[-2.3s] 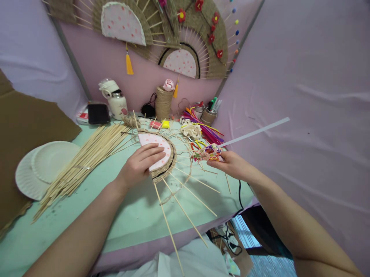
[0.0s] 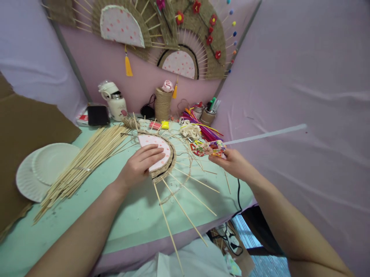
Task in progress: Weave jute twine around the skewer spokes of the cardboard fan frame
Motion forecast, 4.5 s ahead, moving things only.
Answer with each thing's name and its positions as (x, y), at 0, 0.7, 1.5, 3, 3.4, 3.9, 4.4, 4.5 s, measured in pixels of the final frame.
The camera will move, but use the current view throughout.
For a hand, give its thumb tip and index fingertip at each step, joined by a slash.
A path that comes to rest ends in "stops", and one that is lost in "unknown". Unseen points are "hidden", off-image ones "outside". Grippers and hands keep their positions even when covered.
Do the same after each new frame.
cardboard fan frame with skewer spokes: (165, 160) (157, 149) (160, 151) (121, 132) (125, 134) (129, 135) stops
floral-patterned hot glue gun: (214, 149) (224, 168) (229, 173) stops
strand of jute twine: (182, 153) (182, 153) (190, 149) (144, 119) (144, 120) (150, 120) stops
left hand: (159, 164)/(167, 156) (154, 160)/(156, 147) (154, 165)/(158, 150) (122, 139)/(114, 131) (125, 140)/(120, 132) (128, 142)/(124, 134) stops
right hand: (210, 157)/(219, 162) (226, 170)/(227, 164) (198, 160)/(196, 151) (141, 108)/(145, 96) (138, 107)/(142, 98) (145, 108)/(149, 104) (149, 110)/(152, 109) (149, 110)/(152, 108)

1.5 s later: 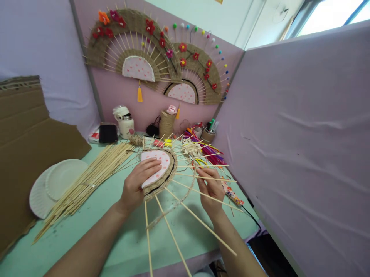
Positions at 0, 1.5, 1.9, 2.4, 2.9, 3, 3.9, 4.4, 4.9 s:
cardboard fan frame with skewer spokes: (165, 169) (132, 151) (135, 153) (138, 154) stops
strand of jute twine: (192, 168) (153, 140) (153, 141) (157, 141) (159, 142) stops
left hand: (159, 182)/(163, 168) (132, 157)/(126, 150) (135, 158)/(131, 151) (137, 160)/(134, 153) (138, 160)/(135, 154) (138, 160)/(135, 153) (137, 159)/(135, 154) (138, 160)/(135, 155) (140, 161)/(136, 154)
right hand: (200, 178)/(197, 170) (153, 133)/(156, 124) (151, 133)/(154, 125) (155, 133)/(159, 130) (158, 134)/(161, 133) (158, 134)/(161, 133) (161, 134)/(162, 133) (161, 137)/(163, 130) (163, 139)/(164, 134)

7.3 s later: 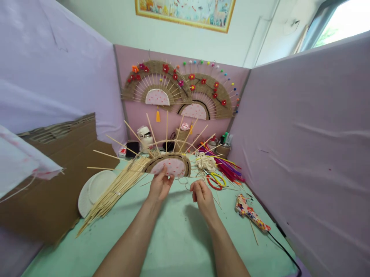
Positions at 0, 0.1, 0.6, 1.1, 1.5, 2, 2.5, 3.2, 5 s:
strand of jute twine: (187, 181) (187, 182) (194, 186) (194, 182) (190, 181) (187, 180) (188, 181) (190, 188) (189, 188)
left hand: (166, 165)/(163, 165) (167, 165)/(164, 165) (167, 166)/(165, 167) (163, 164)/(163, 165) (161, 163)/(161, 164) (160, 162)/(160, 163) (160, 162)/(160, 164) (160, 162)/(161, 163) (163, 163)/(162, 164)
right hand: (195, 183)/(192, 189) (190, 187)/(189, 187) (202, 193)/(205, 199) (210, 190)/(208, 190) (206, 176)/(209, 175) (231, 178)/(228, 184) (255, 197)/(251, 196) (203, 175)/(200, 173) (194, 180)/(193, 175)

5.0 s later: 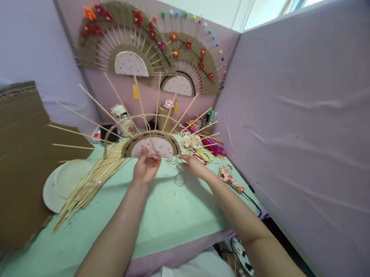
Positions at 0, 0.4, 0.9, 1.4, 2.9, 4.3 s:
cardboard fan frame with skewer spokes: (152, 138) (151, 139) (153, 139) (155, 141) (157, 146) (158, 146)
floral-patterned hot glue gun: (230, 180) (230, 180) (232, 167) hidden (179, 137) (181, 137)
left hand: (146, 146)/(145, 147) (147, 146)/(145, 148) (147, 146)/(146, 149) (153, 149)/(150, 150) (160, 152)/(156, 150) (160, 152)/(156, 150)
right hand: (181, 160)/(180, 156) (234, 175)/(233, 171) (230, 174)/(229, 168) unknown

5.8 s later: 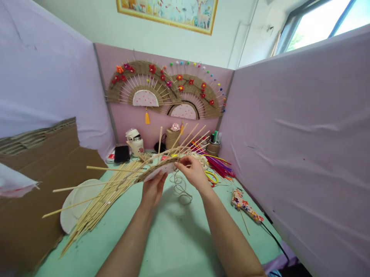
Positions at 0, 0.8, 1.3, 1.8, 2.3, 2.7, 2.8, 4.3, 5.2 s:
cardboard fan frame with skewer spokes: (158, 167) (137, 165) (141, 166) (142, 164) (149, 168) (150, 170) stops
strand of jute twine: (181, 187) (182, 177) (181, 171) (180, 181) (178, 186) stops
left hand: (163, 171)/(158, 166) (141, 170)/(135, 166) (145, 172)/(140, 168) (144, 171)/(138, 170) (151, 175)/(147, 173) (154, 175)/(149, 171) stops
right hand: (176, 163)/(180, 163) (196, 151)/(196, 150) (196, 130)/(195, 132) (184, 156)/(185, 156) (174, 148)/(170, 144) (172, 149)/(165, 149) (173, 150)/(166, 152) (176, 157)/(174, 153) (176, 157)/(173, 154)

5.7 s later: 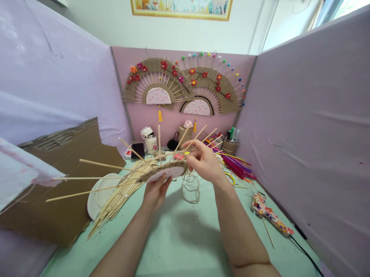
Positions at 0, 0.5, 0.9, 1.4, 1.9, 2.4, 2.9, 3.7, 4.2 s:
cardboard fan frame with skewer spokes: (163, 168) (163, 168) (164, 169) (163, 168) (161, 167) (179, 180) (185, 184) (191, 188) (191, 187)
floral-patterned hot glue gun: (269, 215) (269, 215) (269, 215) (269, 215) (269, 215) (266, 209) (264, 207) (254, 183) (231, 176)
strand of jute twine: (190, 187) (190, 187) (190, 187) (191, 187) (190, 186) (206, 190) stops
left hand: (166, 174)/(162, 169) (166, 174)/(162, 168) (167, 175)/(162, 168) (166, 174)/(162, 168) (164, 173)/(160, 169) (179, 186)/(179, 176) (179, 188)/(182, 178) (185, 194)/(190, 185) (185, 194)/(190, 186)
right hand: (188, 157)/(183, 149) (188, 156)/(184, 152) (187, 155)/(184, 153) (186, 154)/(183, 148) (214, 155)/(211, 152) (266, 202)/(267, 201) (264, 214)/(265, 204) (252, 189)/(251, 197) (227, 179)/(233, 189)

